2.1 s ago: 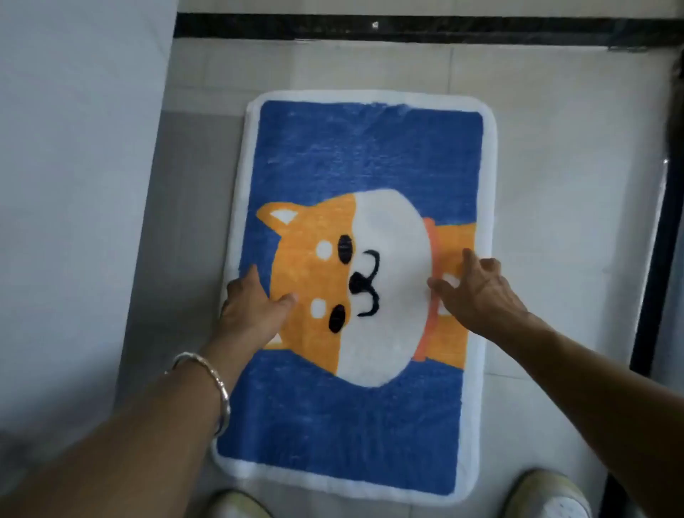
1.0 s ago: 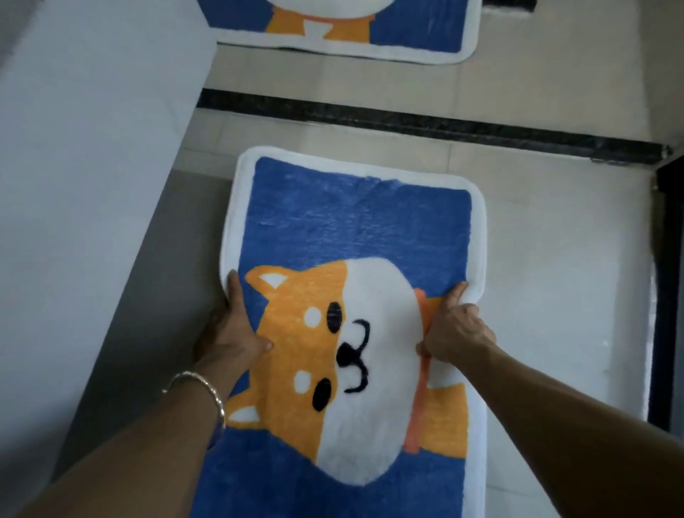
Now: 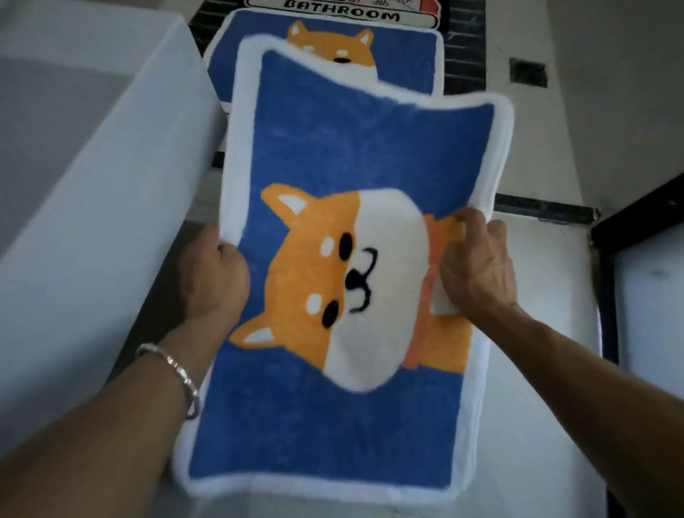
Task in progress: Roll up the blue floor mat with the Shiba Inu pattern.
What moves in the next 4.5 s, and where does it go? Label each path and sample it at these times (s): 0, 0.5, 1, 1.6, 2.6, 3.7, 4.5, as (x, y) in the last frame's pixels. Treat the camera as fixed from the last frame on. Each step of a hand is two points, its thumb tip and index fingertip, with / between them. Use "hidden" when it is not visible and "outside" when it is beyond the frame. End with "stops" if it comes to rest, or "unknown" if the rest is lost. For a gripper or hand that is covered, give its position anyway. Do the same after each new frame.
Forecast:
blue Shiba Inu floor mat: (355, 280) (355, 259) (354, 256) (355, 278) (357, 279) (360, 287) (357, 292)
left hand: (217, 245)/(226, 244) (306, 401)/(319, 334) (302, 396)/(319, 376) (313, 417)/(334, 396) (293, 453)/(323, 416) (327, 412)/(349, 391) (329, 417)/(338, 406)
right hand: (458, 232)/(458, 207) (359, 426)/(354, 363) (364, 420)/(356, 391) (372, 423)/(353, 398) (379, 437)/(369, 395) (391, 416)/(383, 404) (387, 413)/(375, 395)

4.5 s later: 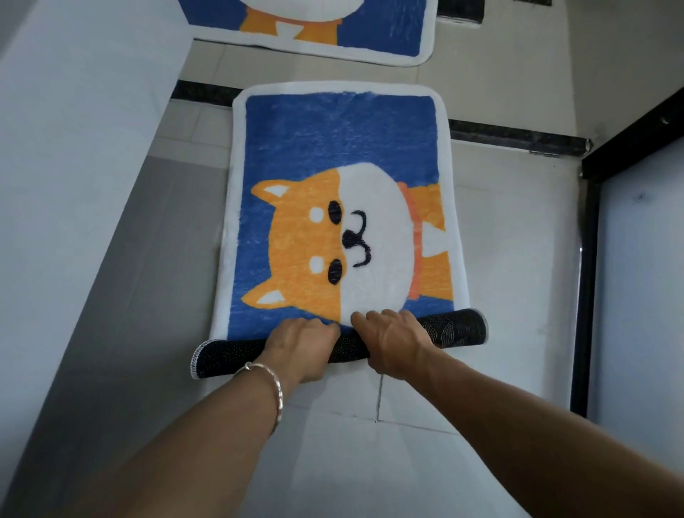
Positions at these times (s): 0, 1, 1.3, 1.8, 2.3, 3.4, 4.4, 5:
blue Shiba Inu floor mat: (342, 226) (345, 231) (349, 233) (350, 233) (349, 233) (345, 237) (341, 244) (341, 242)
left hand: (316, 342)/(325, 333) (322, 338)/(338, 334) (322, 343)/(344, 324) (320, 341)/(347, 321) (317, 340)/(339, 321) (322, 341)/(336, 319) (335, 354)/(343, 322) (331, 339)/(347, 303)
right hand: (371, 338)/(360, 322) (376, 343)/(365, 327) (378, 344)/(369, 333) (385, 346)/(375, 329) (389, 342)/(374, 324) (386, 341)/(369, 318) (382, 340)/(363, 312) (377, 332)/(364, 307)

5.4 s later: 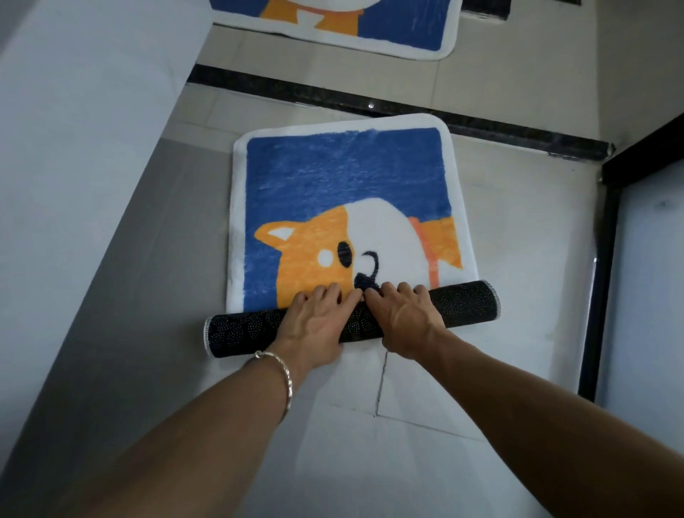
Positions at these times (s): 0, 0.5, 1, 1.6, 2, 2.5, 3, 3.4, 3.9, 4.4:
blue Shiba Inu floor mat: (348, 235) (348, 231) (351, 235) (349, 250) (354, 252) (356, 254) (357, 258) (352, 265) stops
left hand: (339, 331)/(355, 288) (341, 320)/(358, 274) (338, 317)/(355, 277) (344, 347)/(360, 293) (348, 357)/(357, 292) (331, 331)/(346, 298) (329, 326)/(351, 293) (338, 344)/(361, 295) (344, 330)/(356, 286) (341, 330)/(350, 293)
right hand: (388, 323)/(372, 295) (385, 310)/(371, 280) (382, 317)/(373, 284) (376, 332)/(369, 298) (372, 334)/(372, 302) (378, 333)/(371, 298) (376, 339)/(373, 305) (378, 343)/(371, 301) (385, 326)/(373, 292) (380, 326)/(371, 290)

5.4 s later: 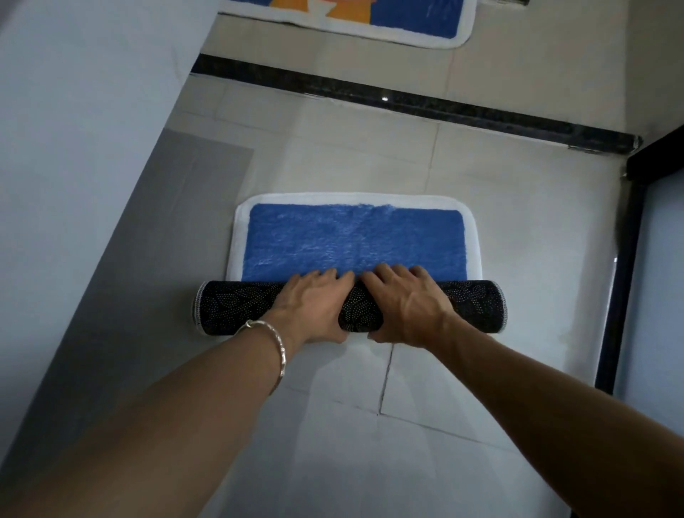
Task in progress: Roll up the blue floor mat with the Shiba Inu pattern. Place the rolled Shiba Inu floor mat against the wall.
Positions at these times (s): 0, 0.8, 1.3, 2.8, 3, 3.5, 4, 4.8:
blue Shiba Inu floor mat: (353, 273) (353, 274) (353, 269) (353, 272) (354, 278) (353, 284) (388, 186) hidden
left hand: (350, 326)/(348, 285) (343, 316)/(356, 261) (345, 302)/(361, 248) (339, 304)/(355, 228) (336, 295)/(347, 244) (339, 303)/(351, 229) (437, 155)/(366, 160) unknown
right hand: (366, 329)/(360, 277) (372, 318)/(364, 269) (383, 308)/(377, 258) (374, 299)/(370, 249) (372, 304)/(372, 254) (373, 309)/(370, 255) (374, 179)/(392, 189) unknown

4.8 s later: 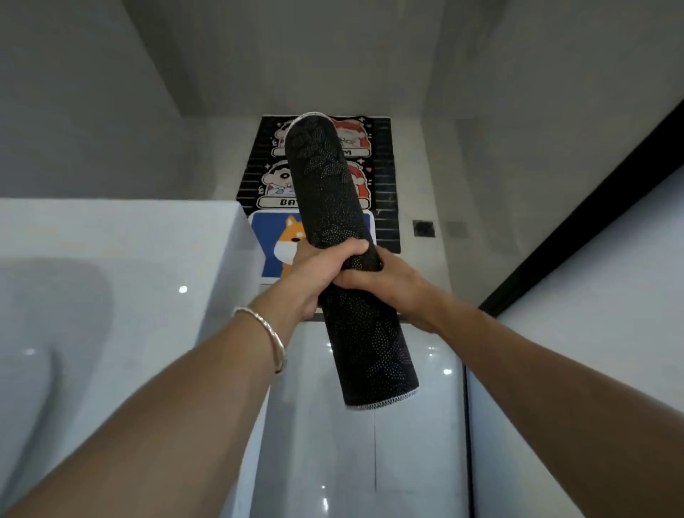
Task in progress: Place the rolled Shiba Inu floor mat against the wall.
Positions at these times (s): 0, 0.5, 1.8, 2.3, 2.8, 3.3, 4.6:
blue Shiba Inu floor mat: (348, 265) hidden outside outside (101, 41) (208, 172) (242, 255)

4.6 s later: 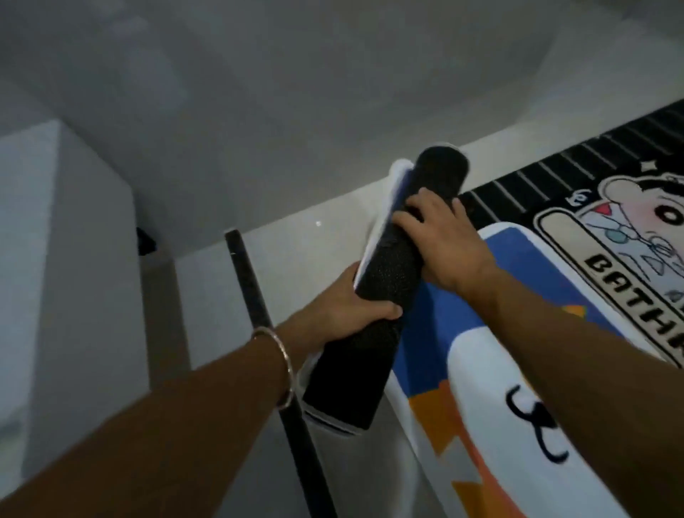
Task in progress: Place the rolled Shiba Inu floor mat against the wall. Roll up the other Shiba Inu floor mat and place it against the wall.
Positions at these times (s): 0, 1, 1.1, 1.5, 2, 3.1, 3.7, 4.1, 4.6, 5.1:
blue Shiba Inu floor mat: (385, 290) (236, 330) (231, 336) (229, 333) (229, 332) (224, 327) stops
blue Shiba Inu floor mat: (529, 411) (529, 411) (529, 411) (529, 411) (529, 411) (552, 435) (545, 433) (537, 416) (516, 398) (442, 356)
left hand: (399, 315)/(391, 277) (251, 325)/(227, 330) (245, 327)/(219, 333) (228, 333)/(225, 338) (233, 332)/(196, 333) (415, 404)/(395, 382) (445, 451)/(415, 417) (430, 435)/(406, 412) (412, 406)/(394, 389) (363, 365)/(343, 330)
right hand: (420, 260)/(394, 213) (224, 384)/(245, 338) (225, 387)/(243, 346) (222, 382)/(242, 330) (223, 395)/(240, 339) outside/(466, 465) outside/(494, 482) (444, 506)/(459, 474) (418, 437)/(422, 430) (390, 426)/(396, 404)

